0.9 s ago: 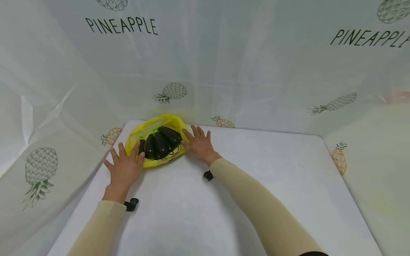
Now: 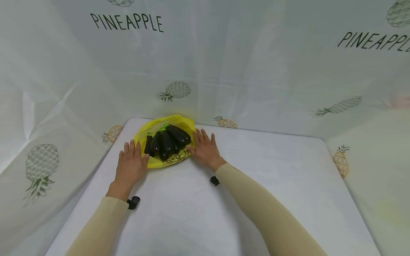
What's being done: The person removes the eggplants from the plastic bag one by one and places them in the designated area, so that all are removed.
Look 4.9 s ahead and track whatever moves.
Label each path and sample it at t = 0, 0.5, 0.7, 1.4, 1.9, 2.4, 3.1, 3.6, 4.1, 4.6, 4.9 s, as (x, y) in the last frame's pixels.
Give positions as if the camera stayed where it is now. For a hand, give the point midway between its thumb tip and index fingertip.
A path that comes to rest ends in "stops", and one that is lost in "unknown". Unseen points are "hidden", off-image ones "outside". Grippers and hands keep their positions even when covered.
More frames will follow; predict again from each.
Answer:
yellow plastic bag: (165, 142) (183, 143) (192, 144) (215, 156) (216, 157) (217, 160) stops
left hand: (140, 150) (156, 149) (164, 148) (187, 154) (193, 152) (192, 167) (191, 151) stops
right hand: (190, 139) (209, 144) (218, 147) (242, 170) (243, 173) (243, 169) (241, 177) (241, 177) (241, 177) (241, 173) (238, 157)

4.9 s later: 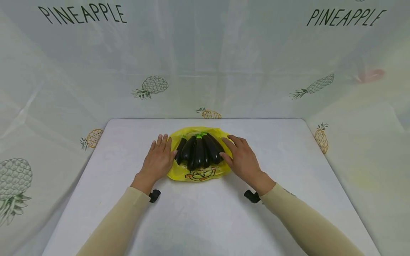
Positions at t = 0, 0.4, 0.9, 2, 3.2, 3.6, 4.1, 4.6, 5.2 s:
dark purple eggplant: (215, 147) (215, 147) (212, 147) (210, 149) (230, 136) (241, 133) (241, 138) (240, 140) (239, 141)
right hand: (222, 148) (209, 139) (208, 140) (209, 146) (230, 128) (242, 126) (241, 132) stops

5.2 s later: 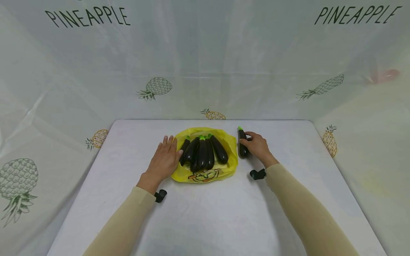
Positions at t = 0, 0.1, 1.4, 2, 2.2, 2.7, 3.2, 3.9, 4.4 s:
dark purple eggplant: (202, 153) (202, 153) (202, 153) (202, 153) (202, 153) (202, 153) (201, 151) (209, 144) (217, 140)
right hand: (245, 136) (245, 136) (246, 133) (233, 129) (215, 137) (202, 146) (202, 147) (208, 142) (217, 137)

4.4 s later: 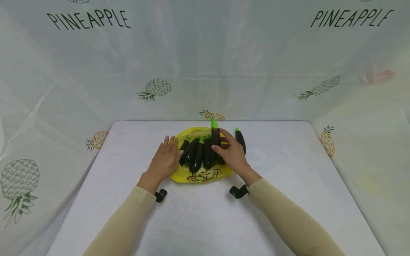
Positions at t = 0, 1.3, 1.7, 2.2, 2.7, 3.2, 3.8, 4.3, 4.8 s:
dark purple eggplant: (216, 140) (237, 134) (243, 132) (251, 133) (252, 137) (251, 141) stops
right hand: (216, 137) (240, 130) (247, 128) (254, 128) (256, 132) (254, 135) (252, 138) (253, 137) (247, 132)

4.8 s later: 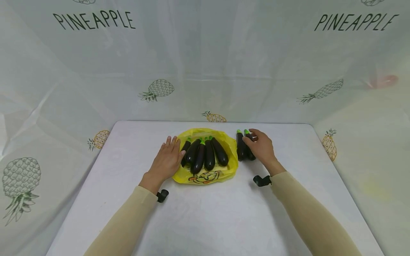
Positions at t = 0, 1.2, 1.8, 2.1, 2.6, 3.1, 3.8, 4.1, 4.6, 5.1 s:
dark purple eggplant: (220, 151) (219, 152) (219, 153) (218, 153) (217, 152) (219, 149) (225, 147) (228, 146) (230, 145) (236, 142)
right hand: (249, 134) (216, 143) (217, 144) (216, 146) (215, 148) (219, 144) (226, 141) (228, 141) (231, 139) (238, 136)

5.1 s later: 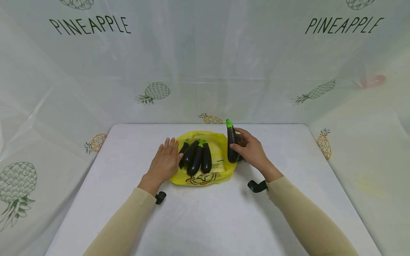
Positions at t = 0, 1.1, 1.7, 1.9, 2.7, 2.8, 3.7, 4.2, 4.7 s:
dark purple eggplant: (232, 143) (252, 135) (259, 137) (261, 138) (259, 144) (259, 145) stops
right hand: (234, 137) (254, 131) (263, 130) (265, 131) (262, 138) (262, 138) (261, 139) (262, 138) (261, 134)

